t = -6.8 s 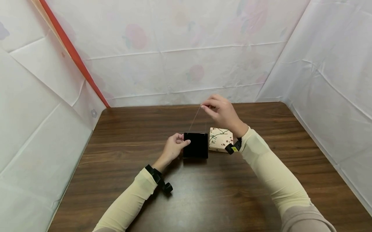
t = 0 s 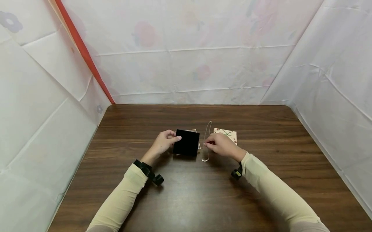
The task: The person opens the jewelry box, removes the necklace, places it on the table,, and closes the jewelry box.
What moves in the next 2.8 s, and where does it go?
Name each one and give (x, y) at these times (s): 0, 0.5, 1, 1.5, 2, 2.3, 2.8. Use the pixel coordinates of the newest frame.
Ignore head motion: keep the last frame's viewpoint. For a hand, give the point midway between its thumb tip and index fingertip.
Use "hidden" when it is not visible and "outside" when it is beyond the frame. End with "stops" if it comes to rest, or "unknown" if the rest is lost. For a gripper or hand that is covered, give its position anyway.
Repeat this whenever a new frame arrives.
right hand: (199, 145) (199, 145) (197, 145) (196, 140) (193, 135) stops

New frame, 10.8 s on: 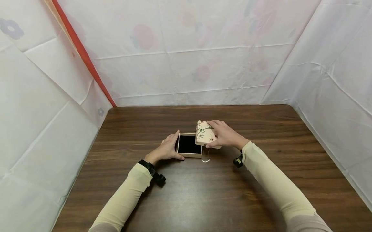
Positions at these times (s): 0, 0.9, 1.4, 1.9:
floral jewelry box lid: (209, 133) (192, 141) stops
right hand: (201, 133) (184, 141) (183, 143) (183, 144)

